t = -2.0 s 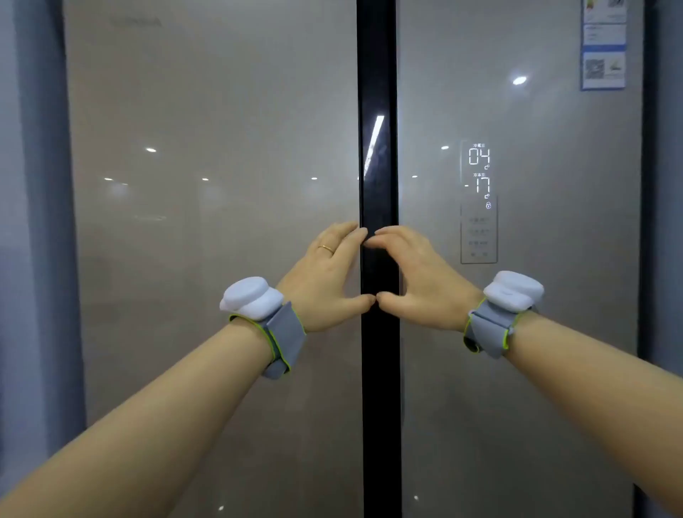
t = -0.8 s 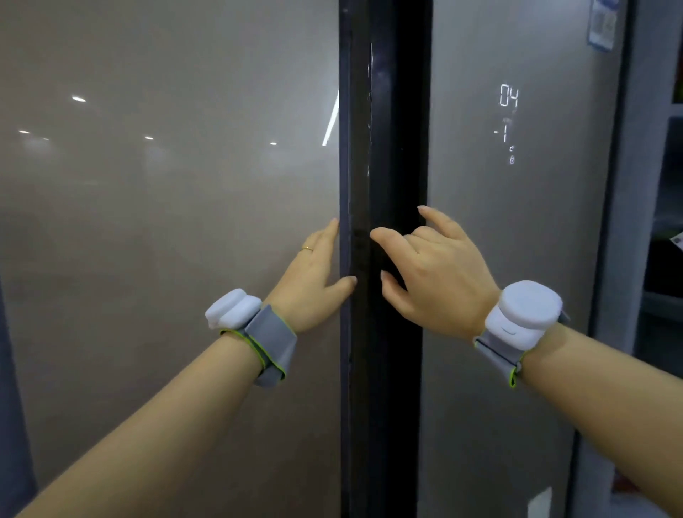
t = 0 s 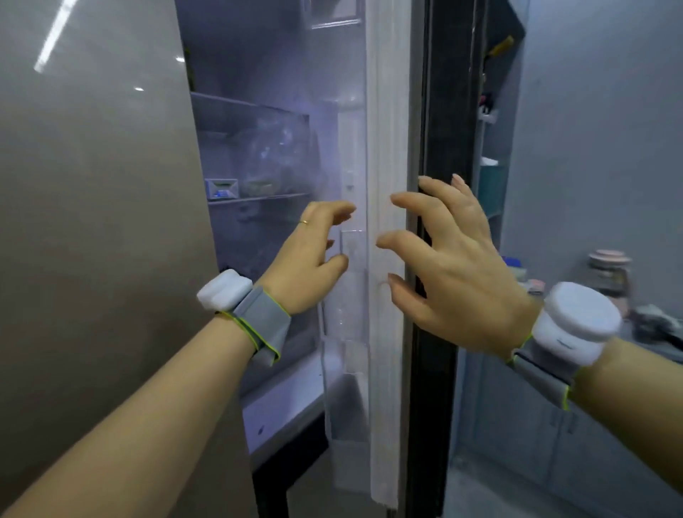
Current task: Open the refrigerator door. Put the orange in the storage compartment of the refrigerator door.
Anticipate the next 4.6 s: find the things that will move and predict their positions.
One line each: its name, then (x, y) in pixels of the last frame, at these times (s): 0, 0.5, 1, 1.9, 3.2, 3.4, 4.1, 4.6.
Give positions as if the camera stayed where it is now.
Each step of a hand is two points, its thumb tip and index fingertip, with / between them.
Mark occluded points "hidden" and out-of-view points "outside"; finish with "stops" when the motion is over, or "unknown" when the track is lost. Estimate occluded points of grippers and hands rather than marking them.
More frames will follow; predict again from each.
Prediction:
right refrigerator door: (400, 256) (431, 246) (440, 179) stops
left hand: (343, 257)/(355, 211) (395, 271)/(397, 254) (430, 286)/(440, 254) outside unknown
right hand: (392, 271)/(388, 246) (439, 306)/(430, 268) (460, 313)/(470, 258) outside unknown

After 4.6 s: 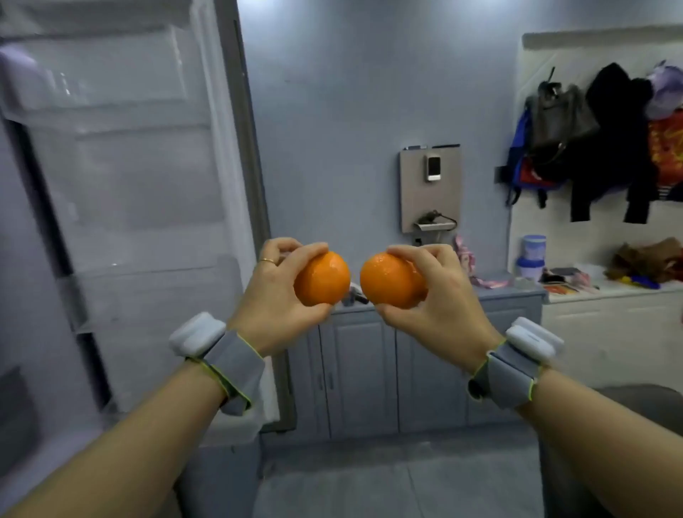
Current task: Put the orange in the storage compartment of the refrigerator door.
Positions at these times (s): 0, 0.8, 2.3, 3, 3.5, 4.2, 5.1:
orange: (322, 279) (4, 12) (39, 88) stops
orange: (392, 280) (74, 20) (117, 83) stops
left hand: (333, 306)/(326, 245) (51, 50)/outside (60, 41)/(73, 35) (424, 226)/(434, 214) outside outside outside
right hand: (377, 308)/(387, 246) (76, 48)/outside (65, 6)/outside (428, 232)/(442, 208) outside outside outside

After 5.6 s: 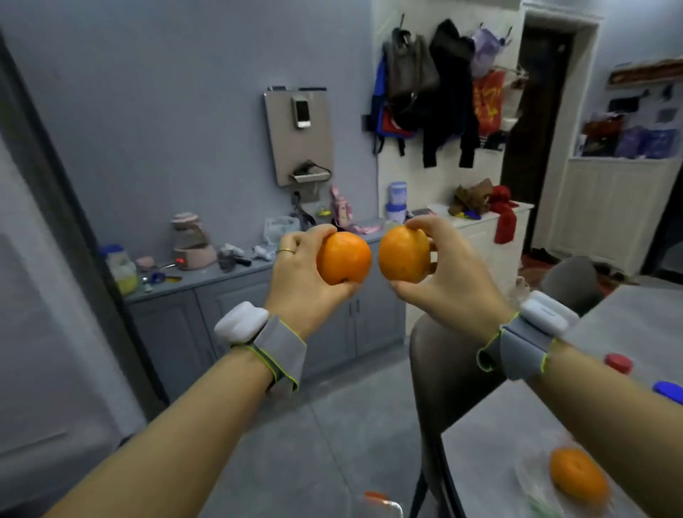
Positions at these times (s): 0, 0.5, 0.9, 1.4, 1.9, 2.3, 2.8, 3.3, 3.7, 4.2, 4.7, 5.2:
orange: (344, 258) (14, 59) outside outside outside stops
yellowish orange: (404, 254) (61, 36) outside outside outside stops
orange: (578, 474) (578, 474) (578, 474) (578, 474) (578, 474) (578, 474) (578, 474) (578, 474) (578, 474) (588, 485) (581, 477) (516, 364)
left hand: (360, 284)/(339, 229) (39, 93)/outside outside outside outside outside (155, 44)/(165, 10) (543, 277)/(556, 252) (614, 421)/(611, 384) (571, 498)/(560, 457) (559, 503)/(552, 469) (487, 350)/(477, 330)
right hand: (390, 286)/(405, 224) (74, 99)/outside outside outside outside outside (176, 44)/(169, 17) (560, 267)/(553, 244) (659, 430)/(658, 393) (585, 493)/(587, 454) (580, 493)/(583, 450) (503, 385)/(522, 332)

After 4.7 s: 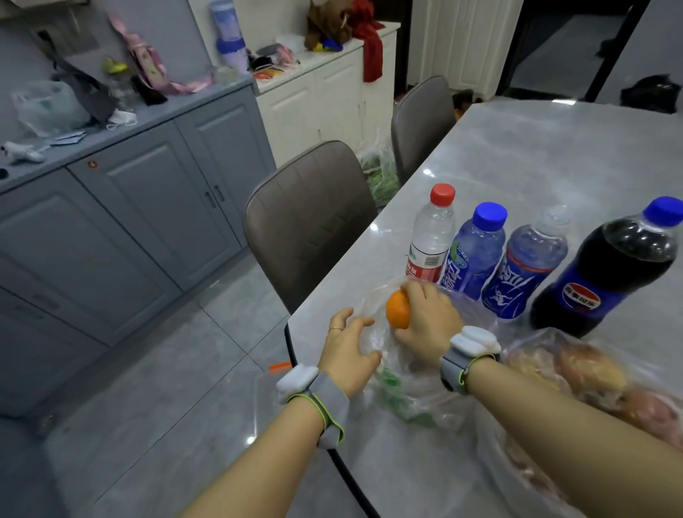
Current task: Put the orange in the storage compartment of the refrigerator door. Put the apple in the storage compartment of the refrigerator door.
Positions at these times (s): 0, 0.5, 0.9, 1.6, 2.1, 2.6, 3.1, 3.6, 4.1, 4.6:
orange: (402, 309) (275, 230) hidden hidden hidden hidden hidden hidden hidden hidden
left hand: (376, 347)/(373, 316) (231, 222)/(224, 193) unknown
right hand: (397, 328)/(401, 286) (254, 271)/(271, 179) unknown

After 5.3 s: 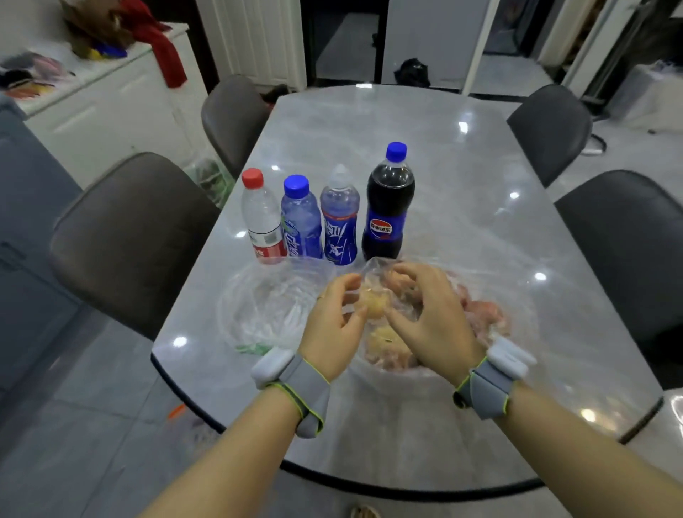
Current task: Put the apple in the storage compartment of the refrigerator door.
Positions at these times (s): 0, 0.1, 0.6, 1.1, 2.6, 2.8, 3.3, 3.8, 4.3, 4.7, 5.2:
yellowish plastic-wrapped apple: (388, 347) (388, 347) (402, 345) (370, 311) hidden hidden hidden hidden hidden hidden hidden
red plastic-wrapped apple: hidden hidden (425, 347) (412, 317) hidden hidden hidden hidden hidden hidden hidden
left hand: (366, 303)/(363, 276) (389, 320)/(385, 291) (413, 359)/(397, 315) (388, 334)/(366, 283) unknown
right hand: (383, 303)/(390, 268) (406, 315)/(407, 282) (421, 366)/(414, 316) (400, 340)/(404, 289) unknown

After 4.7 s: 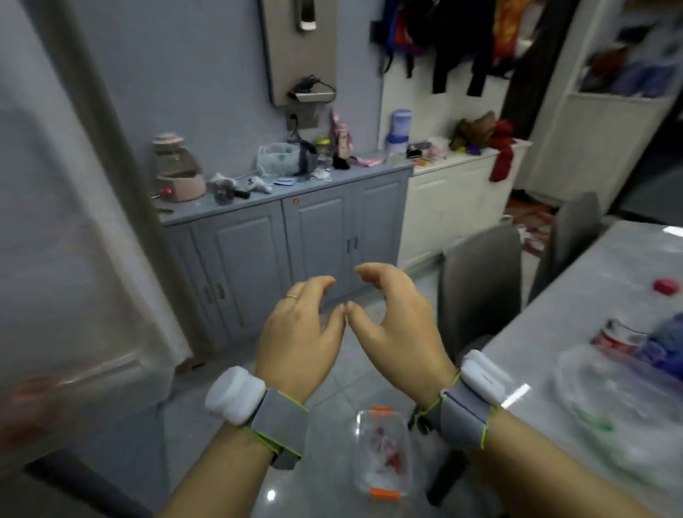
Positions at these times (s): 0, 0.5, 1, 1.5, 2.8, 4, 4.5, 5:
red-yellow plastic-wrapped apple: outside outside outside outside (512, 301) outside (21, 347) (69, 338)
red plastic-wrapped apple: outside outside outside outside (599, 319) (48, 339) (96, 379) (90, 384)
left hand: (342, 304)/(336, 278) outside outside outside (541, 329)/(521, 267) outside (34, 356)/outside (77, 352)/(41, 320)
right hand: (347, 302)/(354, 266) outside outside outside (576, 353)/(608, 289) (42, 369)/(51, 305) (62, 372)/(92, 353) (82, 348)/(101, 339)

